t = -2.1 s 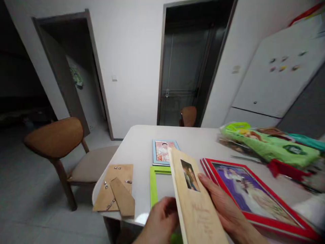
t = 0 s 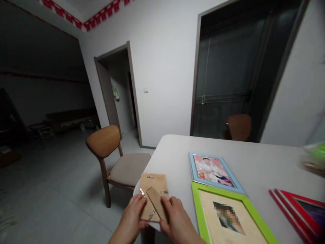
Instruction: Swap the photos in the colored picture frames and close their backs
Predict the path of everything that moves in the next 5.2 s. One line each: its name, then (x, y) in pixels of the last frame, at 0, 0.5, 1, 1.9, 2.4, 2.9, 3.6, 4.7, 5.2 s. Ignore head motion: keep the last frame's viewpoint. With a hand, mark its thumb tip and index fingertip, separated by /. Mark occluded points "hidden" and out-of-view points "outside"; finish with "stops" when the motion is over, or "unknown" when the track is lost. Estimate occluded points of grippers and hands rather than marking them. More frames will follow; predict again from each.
green picture frame: (231, 220) (231, 220) (231, 220) (240, 225) (236, 223) (236, 224) (233, 224) (306, 232) outside
brown backing board of green frame: (154, 197) (229, 223) (235, 226) (237, 228) (234, 224) (234, 224) (230, 227) (292, 223) hidden
yellow-dress photo with cream paper back: (231, 221) (231, 221) hidden hidden hidden hidden hidden hidden outside
left hand: (146, 222)/(150, 199) outside/(219, 230) outside/(226, 232) outside outside outside outside outside outside

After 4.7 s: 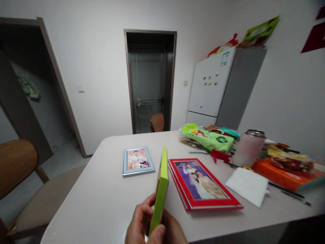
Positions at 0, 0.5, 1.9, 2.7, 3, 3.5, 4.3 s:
green picture frame: (161, 190) (200, 176) (197, 181) stops
blue picture frame: (138, 161) (138, 161) (140, 180) (139, 203) (140, 205) (144, 206) (141, 207)
pink portrait photo with cream paper back: (137, 160) (137, 160) (138, 176) hidden hidden hidden hidden
left hand: (160, 225)/(154, 213) (194, 202)/(189, 184) (137, 208)/(135, 187) (126, 241)/(121, 219) (126, 220)/(123, 201) (124, 220)/(125, 202) (122, 223)/(124, 201)
right hand: (157, 201)/(148, 206) (213, 173)/(207, 172) (158, 194)/(156, 180) (149, 217)/(142, 208) (139, 224)/(134, 223) (154, 193)/(151, 194) (129, 192)/(130, 195)

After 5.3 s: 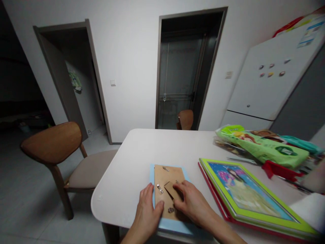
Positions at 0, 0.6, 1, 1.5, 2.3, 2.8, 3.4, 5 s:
blue picture frame: (174, 197) (176, 198) (180, 196) (182, 194) (175, 199) (168, 193) stops
brown backing board of blue frame: (171, 192) (135, 190) (133, 192) (126, 191) (126, 191) (126, 191) (126, 191) (119, 195)
pink portrait photo with cream paper back: hidden (176, 195) (176, 195) (169, 175) (156, 199) (143, 173) (183, 197) (173, 186)
left hand: (160, 202)/(153, 185) (124, 184)/(125, 189) (122, 185)/(121, 178) (168, 197)/(172, 178) (144, 228)/(147, 199) (141, 186)/(143, 177) (171, 223)/(166, 195) (127, 237)/(121, 197)
right hand: (178, 198)/(172, 188) (189, 191)/(189, 180) (193, 188)/(191, 174) (192, 184)/(193, 171) (185, 192)/(184, 182) (165, 178)/(165, 171) (192, 181)/(185, 175) (133, 206)/(132, 186)

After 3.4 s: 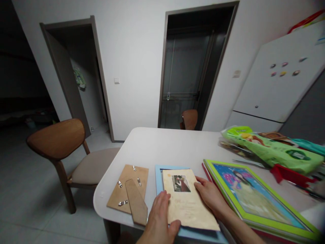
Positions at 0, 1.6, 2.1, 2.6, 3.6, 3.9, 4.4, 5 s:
blue picture frame: (184, 201) (184, 201) (184, 201) (184, 201) (178, 193) stops
brown backing board of blue frame: (130, 190) (121, 193) (167, 185) (175, 194) stops
pink portrait photo with cream paper back: (186, 198) (176, 186) hidden hidden hidden hidden hidden hidden
left hand: (174, 224)/(169, 195) (128, 234)/(123, 195) (178, 218)/(168, 190) (176, 216)/(170, 197) outside/(173, 218) outside/(171, 220) stops
right hand: (196, 182)/(188, 175) (135, 204)/(134, 185) unknown

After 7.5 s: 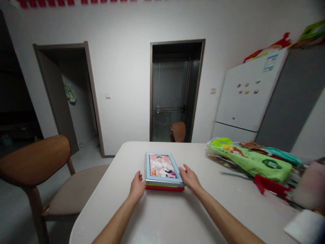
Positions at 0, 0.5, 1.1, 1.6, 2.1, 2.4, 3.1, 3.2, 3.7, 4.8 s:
green picture frame: (164, 184) (163, 169) stops
blue picture frame: (162, 168) (161, 170) (167, 169) (175, 180) (197, 243) (178, 239) (177, 242) (176, 242) (174, 242) (177, 241)
brown backing board of blue frame: hidden hidden hidden hidden (202, 243) (178, 237) (174, 239) (173, 239) (172, 239) (171, 236)
pink portrait photo with cream paper back: (162, 167) (163, 166) (167, 168) (176, 178) hidden hidden hidden hidden hidden hidden
right hand: (179, 166)/(178, 162) (176, 172)/(178, 147) (165, 172)/(167, 177) (180, 200)/(179, 182) (219, 230)/(201, 214) (200, 235)/(188, 216) (188, 225)/(181, 218) (178, 231)/(172, 223) outside/(162, 238) outside/(175, 227)

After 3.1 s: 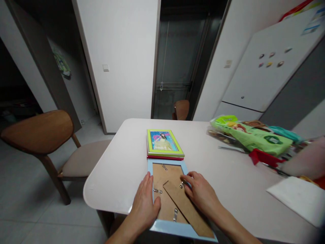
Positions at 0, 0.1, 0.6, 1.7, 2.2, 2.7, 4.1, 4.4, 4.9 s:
blue picture frame: (174, 195) (173, 195) (172, 195) (174, 194) (174, 194) (178, 194) (179, 196) stops
brown backing board of blue frame: (173, 192) (172, 192) (171, 192) (170, 190) (156, 185) (131, 186) (125, 184) stops
pink portrait photo with cream paper back: hidden hidden hidden hidden hidden hidden (155, 191) (152, 183) (178, 188)
left hand: (156, 197)/(152, 177) (155, 198)/(152, 177) (152, 197)/(152, 177) (153, 196)/(152, 176) (143, 176)/(144, 177) (121, 178)/(119, 172) (140, 205)/(142, 182) (148, 213)/(158, 189) (163, 203)/(155, 180)
right hand: (185, 184)/(178, 179) (176, 187)/(170, 182) (169, 197)/(161, 192) (177, 201)/(173, 185) (175, 187)/(170, 176) (193, 183)/(190, 170) (189, 182)/(188, 173) (168, 179)/(165, 170) (188, 177)/(183, 168)

